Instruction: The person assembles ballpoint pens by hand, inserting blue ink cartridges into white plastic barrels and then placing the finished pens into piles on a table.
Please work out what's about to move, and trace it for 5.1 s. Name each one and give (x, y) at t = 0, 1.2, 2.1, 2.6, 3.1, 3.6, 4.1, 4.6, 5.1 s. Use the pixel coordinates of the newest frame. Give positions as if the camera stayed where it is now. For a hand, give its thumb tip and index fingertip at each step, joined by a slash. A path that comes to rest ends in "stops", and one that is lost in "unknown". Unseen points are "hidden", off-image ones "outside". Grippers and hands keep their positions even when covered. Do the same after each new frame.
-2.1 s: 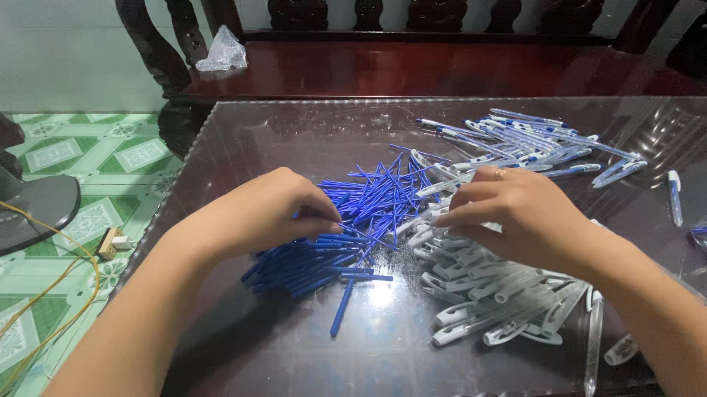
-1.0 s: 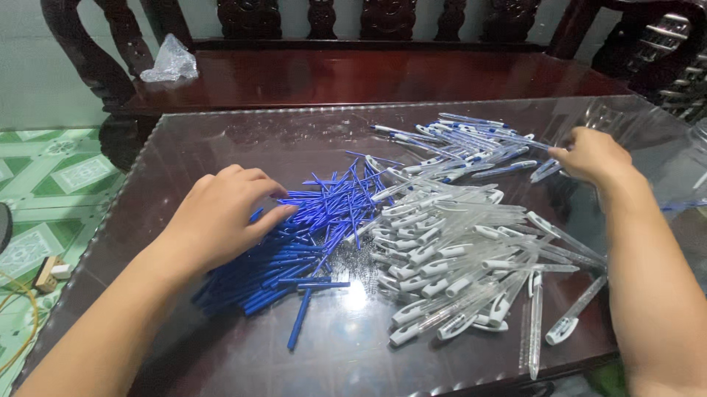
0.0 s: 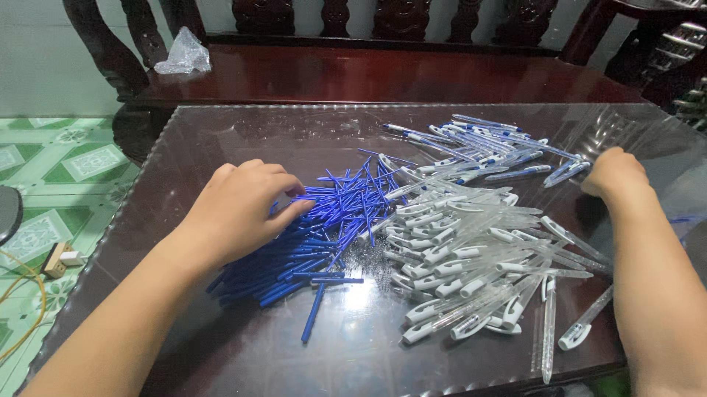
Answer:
clear pen with white clip: hidden (394, 222) (428, 206) (418, 211) (449, 202) hidden hidden hidden hidden
clear pen with white clip: (568, 174) (568, 174) (568, 174) (568, 174) (568, 174) (568, 174) (555, 181) (599, 143) (398, 209)
dark blue plastic tube: hidden hidden (271, 209) (295, 183) (305, 157) (271, 209) hidden hidden hidden
left hand: (310, 206)/(297, 199) (373, 220)/(358, 251) (270, 210)/(227, 229) (276, 180)/(267, 212) (281, 149)/(266, 169) (273, 203)/(220, 231) (276, 206)/(239, 226) (281, 176)/(253, 190) (364, 220)/(360, 214)
right hand: (585, 185)/(614, 165) (412, 228)/(395, 215) (430, 211)/(419, 208) (423, 208)/(405, 217) (460, 218)/(458, 213) (525, 151)/(522, 149) (562, 174)/(575, 180) (603, 164)/(616, 166) (417, 220)/(407, 211)

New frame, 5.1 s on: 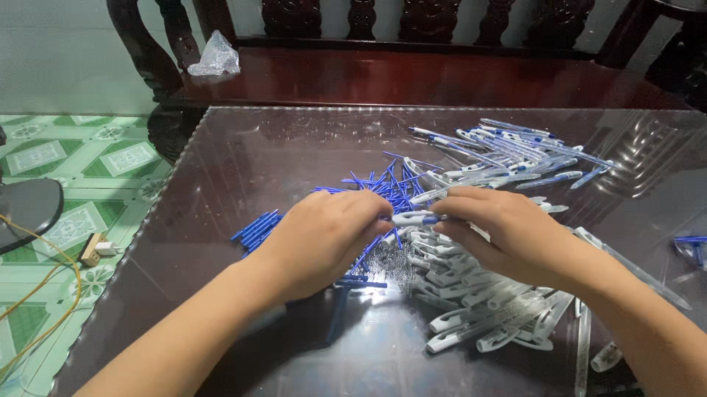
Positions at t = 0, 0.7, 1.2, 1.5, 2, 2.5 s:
clear pen with white clip: (429, 219) (418, 213) (466, 204) (470, 207) (457, 203) (456, 200)
dark blue plastic tube: (387, 219) (375, 212) (321, 211) (310, 210) hidden hidden
left hand: (386, 225)/(383, 219) (375, 207)/(355, 227) (317, 212)/(282, 228) (297, 202)/(256, 216) (354, 217)/(363, 214) (339, 212)/(328, 216)
right hand: (441, 227)/(430, 218) (429, 223)/(421, 210) (461, 210)/(449, 197) (465, 215)/(453, 200) (456, 218)/(442, 201) (457, 210)/(448, 197)

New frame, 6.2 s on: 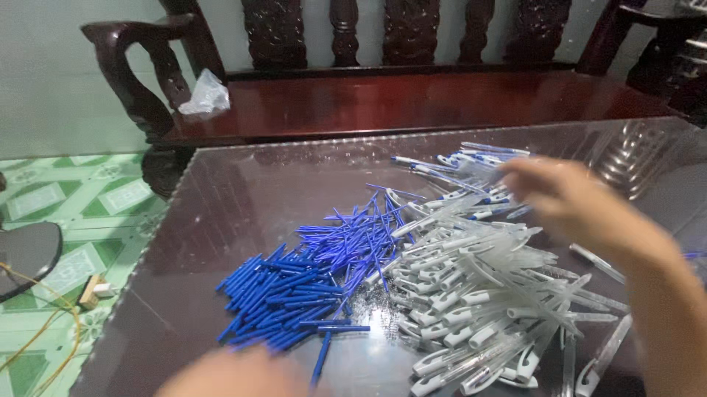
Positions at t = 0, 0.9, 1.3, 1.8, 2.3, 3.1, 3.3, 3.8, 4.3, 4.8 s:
clear pen with white clip: (492, 163) (370, 261) (402, 238) (392, 250) (404, 236) (393, 271) (387, 288) (385, 292) (440, 252) hidden
dark blue plastic tube: hidden (328, 266) (269, 261) hidden hidden hidden hidden hidden hidden hidden
left hand: outside (321, 257)/(301, 291) (259, 272)/(254, 286) (320, 265)/(314, 262) (289, 250)/(283, 247) (315, 266)/(293, 264) (313, 268)/(292, 265) (279, 239)/(272, 240) (300, 247)/(292, 233) (306, 261)/(289, 259)
right hand: (513, 189)/(492, 185) (390, 271)/(375, 254) (414, 242)/(397, 233) (406, 254)/(389, 245) (420, 236)/(413, 235) (390, 288)/(384, 273) (390, 296)/(395, 291) (386, 295)/(386, 288) (446, 263)/(451, 257) (555, 203)/(534, 196)

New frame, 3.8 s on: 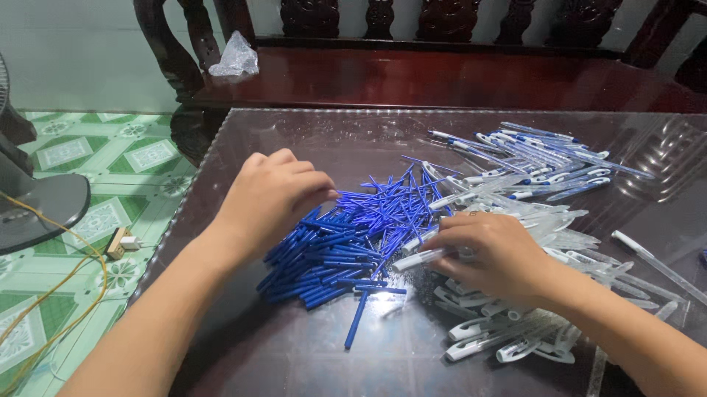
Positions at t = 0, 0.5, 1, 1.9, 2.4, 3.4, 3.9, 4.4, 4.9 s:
clear pen with white clip: (429, 256) (487, 223) hidden hidden hidden hidden hidden hidden hidden
clear pen with white clip: hidden hidden (576, 190) (560, 202) (627, 110) (431, 213) (432, 214) (480, 176) (484, 205)
dark blue plastic tube: hidden hidden hidden hidden hidden (365, 211) (356, 201) (348, 192) (312, 213)
left hand: (330, 195)/(322, 195) (351, 204)/(340, 191) (354, 218)/(335, 216) (350, 221)/(338, 216) (356, 221)/(343, 218) (363, 202)/(341, 227) (366, 207)/(341, 235) (326, 182)/(305, 214) (297, 198)/(260, 223)
right hand: (430, 258)/(429, 253) (493, 234)/(497, 230) (606, 189)/(583, 181) (593, 212)/(596, 208) (686, 94)/(687, 97) (481, 222)/(462, 211) (483, 222)/(479, 212) (521, 179)/(516, 169) (514, 204)/(501, 194)

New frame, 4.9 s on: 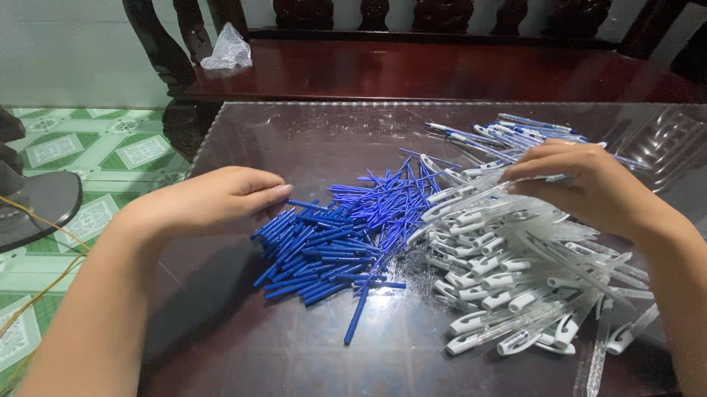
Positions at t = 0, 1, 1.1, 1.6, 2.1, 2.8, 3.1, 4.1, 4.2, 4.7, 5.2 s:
clear pen with white clip: (482, 195) (494, 199) (502, 194) (515, 219) hidden hidden hidden hidden hidden hidden hidden
clear pen with white clip: (609, 194) (609, 194) (609, 194) (609, 194) (609, 194) (647, 165) (625, 149) (469, 205) (462, 205) (522, 176) (489, 199)
thin blue ink cartridge: hidden hidden hidden (377, 303) (357, 157) hidden hidden hidden hidden hidden hidden
left hand: (292, 190)/(256, 216) (405, 341)/(376, 320) (387, 340)/(371, 327) (361, 341)/(343, 329) (335, 196)/(318, 197) (351, 198)/(334, 197) (370, 194)/(362, 182) (387, 199)/(380, 237) (381, 188)/(374, 239) (300, 193)/(289, 222) (392, 224)/(389, 212)
right hand: (512, 194)/(499, 184) (537, 185)/(527, 171) (543, 173)/(532, 163) (550, 216)/(540, 209) (595, 193)/(593, 184) (640, 175)/(637, 163) (534, 177)/(533, 158) (463, 221)/(458, 205) (460, 223)/(450, 206) (496, 191)/(487, 177) (471, 215)/(457, 197)

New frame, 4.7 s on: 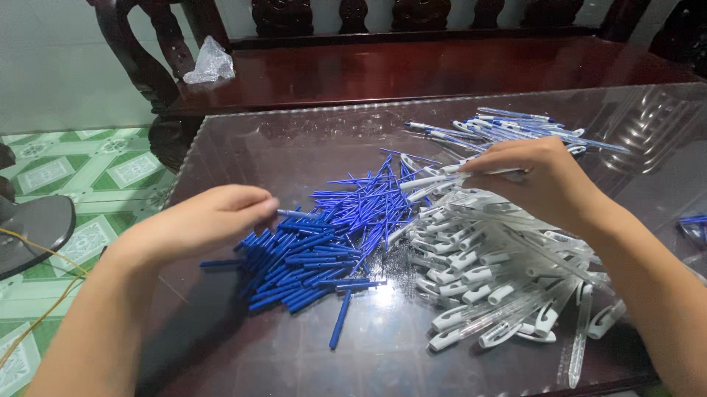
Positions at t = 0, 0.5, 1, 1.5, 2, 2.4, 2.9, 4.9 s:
clear pen with white clip: (458, 176) (424, 205) (438, 216) (445, 211) hidden hidden hidden hidden
clear pen with white clip: hidden hidden hidden hidden hidden (550, 160) (522, 172) hidden
left hand: (277, 203)/(269, 233) (368, 227)/(367, 215) (328, 214)/(309, 235) (333, 203)/(330, 201) (342, 216)/(339, 195) (339, 216)/(335, 205) (340, 218)/(335, 210) outside/(639, 318)
right hand: (469, 187)/(459, 174) (446, 212)/(430, 196) (463, 211)/(450, 199) (477, 198)/(465, 194) (523, 207)/(518, 194) (562, 164)/(549, 154) (551, 175)/(553, 172) unknown

